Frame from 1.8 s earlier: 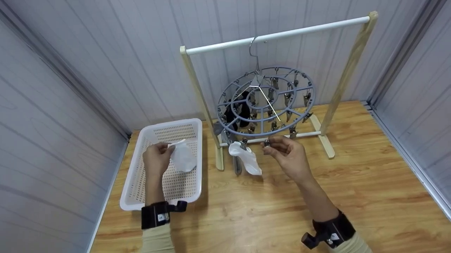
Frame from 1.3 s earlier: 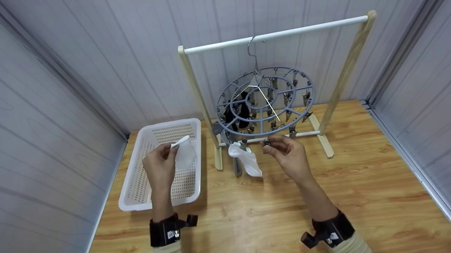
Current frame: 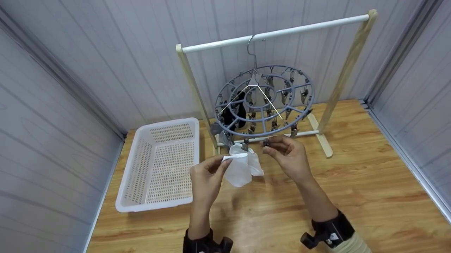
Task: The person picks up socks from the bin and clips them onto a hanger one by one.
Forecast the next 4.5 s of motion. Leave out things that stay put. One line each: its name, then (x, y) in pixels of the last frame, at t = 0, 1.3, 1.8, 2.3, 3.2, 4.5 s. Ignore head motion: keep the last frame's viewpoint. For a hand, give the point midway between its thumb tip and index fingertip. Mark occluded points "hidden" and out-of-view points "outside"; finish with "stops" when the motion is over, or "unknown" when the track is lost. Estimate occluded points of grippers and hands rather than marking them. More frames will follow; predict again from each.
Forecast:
white sock: (237, 170) (250, 174) (251, 174) (252, 173) stops
left hand: (228, 156) (245, 159) (245, 159) (247, 159) (251, 159) (245, 156)

